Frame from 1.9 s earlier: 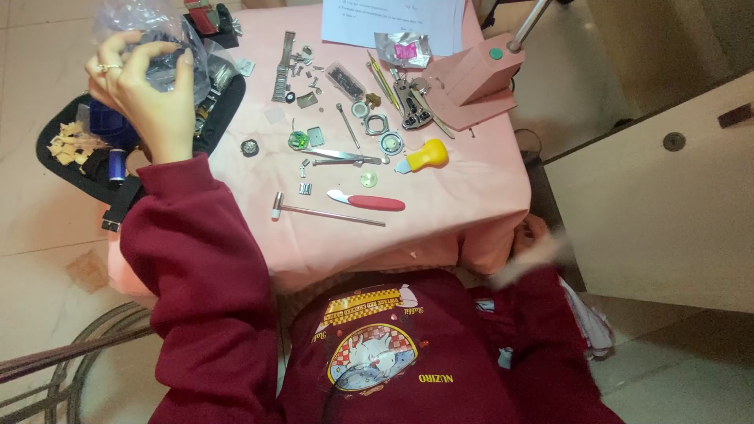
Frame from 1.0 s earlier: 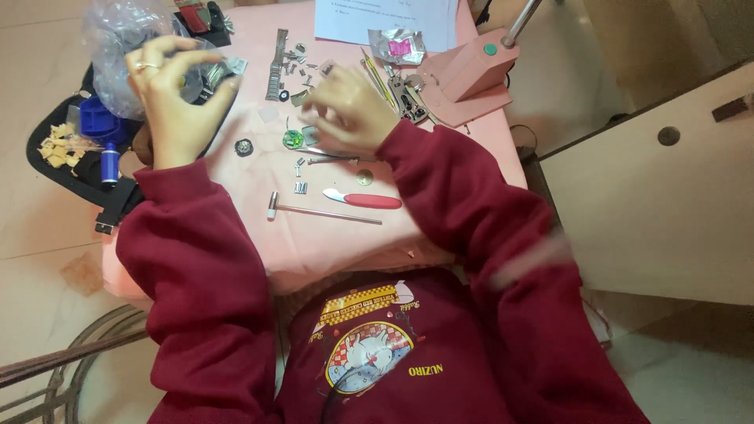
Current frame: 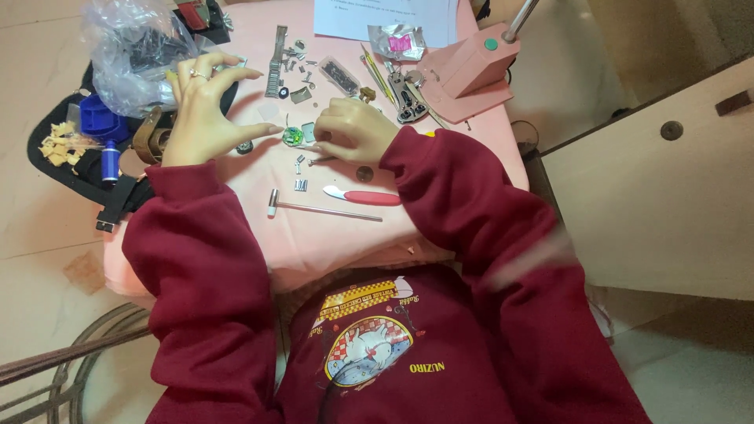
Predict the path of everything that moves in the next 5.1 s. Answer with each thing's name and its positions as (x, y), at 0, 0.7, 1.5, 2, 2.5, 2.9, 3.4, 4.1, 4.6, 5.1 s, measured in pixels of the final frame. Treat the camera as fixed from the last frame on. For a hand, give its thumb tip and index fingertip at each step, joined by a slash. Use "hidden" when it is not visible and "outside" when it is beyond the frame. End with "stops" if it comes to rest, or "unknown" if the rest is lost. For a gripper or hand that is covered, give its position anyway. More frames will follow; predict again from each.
small metal screwdriver: (341, 118) (341, 118) (341, 118) (341, 118) (341, 118) (334, 113) (334, 112) (336, 111) (330, 89) (331, 92)
left hand: (278, 129)/(258, 82) (282, 135)/(273, 108) (287, 154)/(287, 131) (289, 153)/(288, 133) (294, 153)/(286, 133) (300, 150)/(292, 132) stops
right hand: (311, 147)/(322, 143) (317, 129)/(323, 128) (333, 163)/(330, 156) (354, 79)/(359, 84) (338, 118)/(349, 115) (340, 120)/(343, 117) (336, 116)/(341, 116) (338, 113)/(344, 115) (326, 98)/(324, 65) (327, 98)/(331, 95)

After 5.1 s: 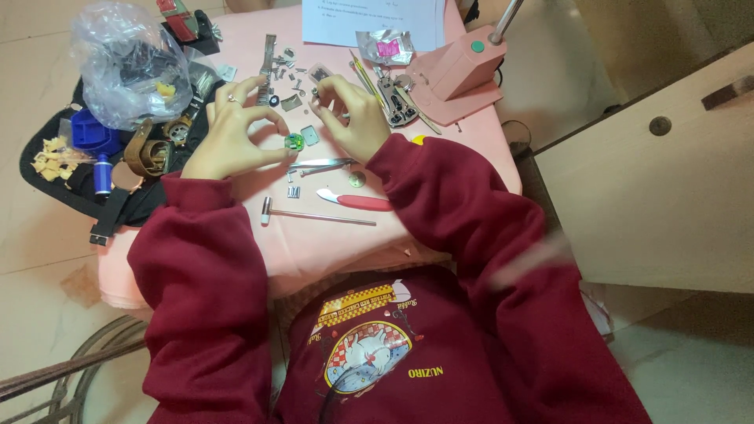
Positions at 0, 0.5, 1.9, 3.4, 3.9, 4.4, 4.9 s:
small yellow piece: (165, 90) (165, 90) (165, 90) (165, 93) (147, 70) (245, 130) (386, 385)
left hand: (293, 158)/(283, 141) (294, 157)/(284, 141) (294, 159)/(283, 141) (165, 92)/(156, 96) (155, 78)/(141, 77) (225, 164)/(258, 137) (365, 406)/(397, 360)
right hand: (316, 105)/(320, 101) (313, 109)/(314, 98) (314, 105)/(328, 115) (310, 112)/(322, 119) (309, 112)/(323, 119) (314, 112)/(320, 115) (311, 112)/(325, 118)

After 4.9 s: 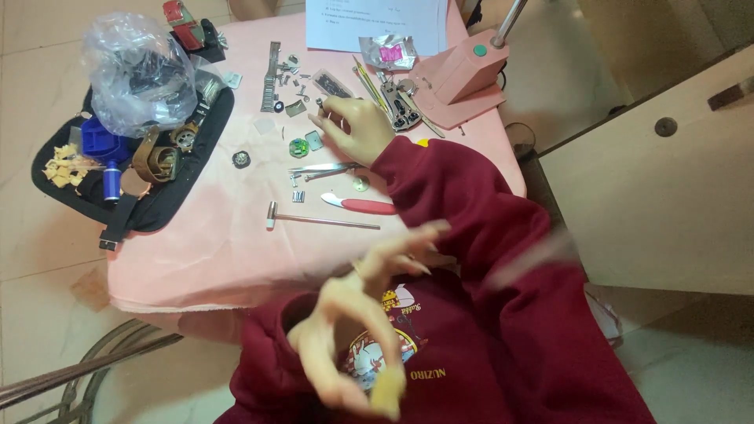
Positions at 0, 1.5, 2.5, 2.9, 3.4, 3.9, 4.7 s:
small yellow piece: (388, 390) hidden hidden hidden hidden hidden (342, 346)
left hand: (366, 411)/(398, 365) outside outside outside outside outside (323, 367)/(339, 319)

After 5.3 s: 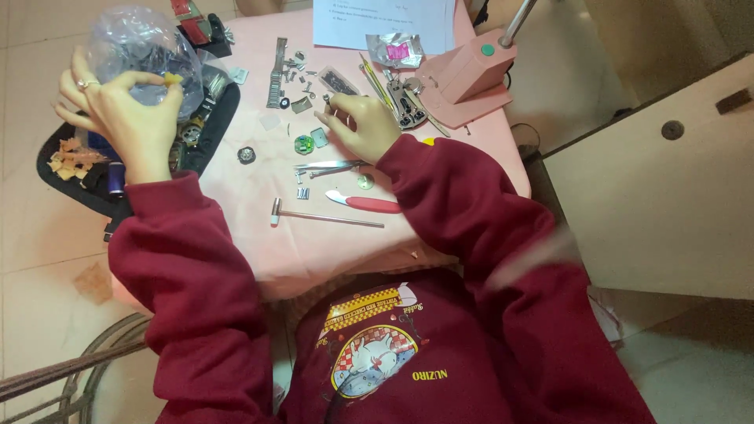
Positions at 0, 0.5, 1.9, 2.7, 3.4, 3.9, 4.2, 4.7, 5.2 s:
small metal screwdriver: (328, 102) (329, 102) (319, 116) (323, 113) stops
small yellow piece: (172, 80) hidden (198, 101) stops
left hand: (174, 80)/(165, 84) (159, 72)/(151, 65) (287, 146)/(289, 138) (276, 113)/(290, 124) (318, 384)/(380, 372) outside outside/(370, 415) (433, 404)/(602, 347) (476, 396)/(599, 367)
right hand: (320, 114)/(335, 122) (321, 115)/(334, 122) (315, 125)/(314, 123) (319, 120)/(316, 119) (321, 118)/(324, 120) (323, 119)/(324, 121) (324, 118)/(322, 121) stops

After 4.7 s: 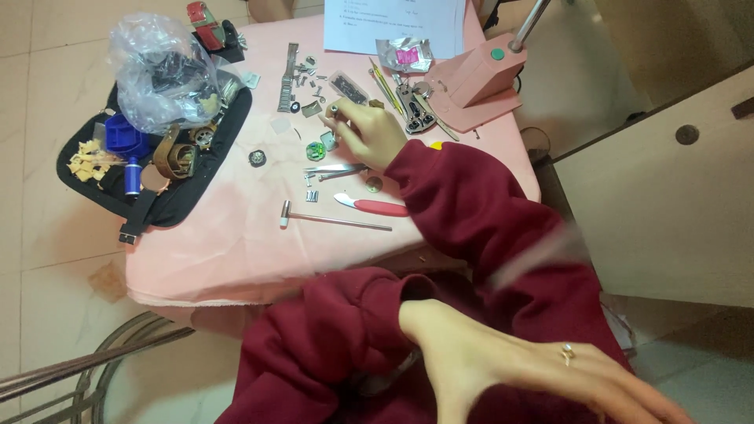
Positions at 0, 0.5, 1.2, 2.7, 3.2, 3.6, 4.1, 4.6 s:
left hand: (435, 408)/(608, 353) (480, 400)/(606, 374) (516, 392)/(532, 399) (445, 255)/(454, 257) (455, 258)/(457, 260) (441, 251)/(439, 256) (447, 250)/(443, 254) (445, 265)/(453, 260)

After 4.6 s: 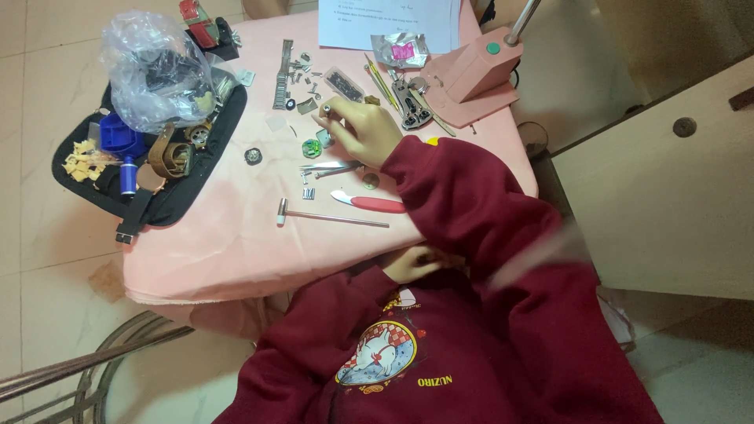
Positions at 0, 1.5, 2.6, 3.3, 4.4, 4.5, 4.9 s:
left hand: (444, 263)/(452, 258) (292, 123)/(292, 118) (288, 127)/(286, 126) (298, 147)/(299, 137) stops
right hand: (323, 121)/(321, 117) (322, 121)/(324, 116) (321, 120)/(321, 119) (317, 122)/(317, 124) (318, 132)/(321, 133) stops

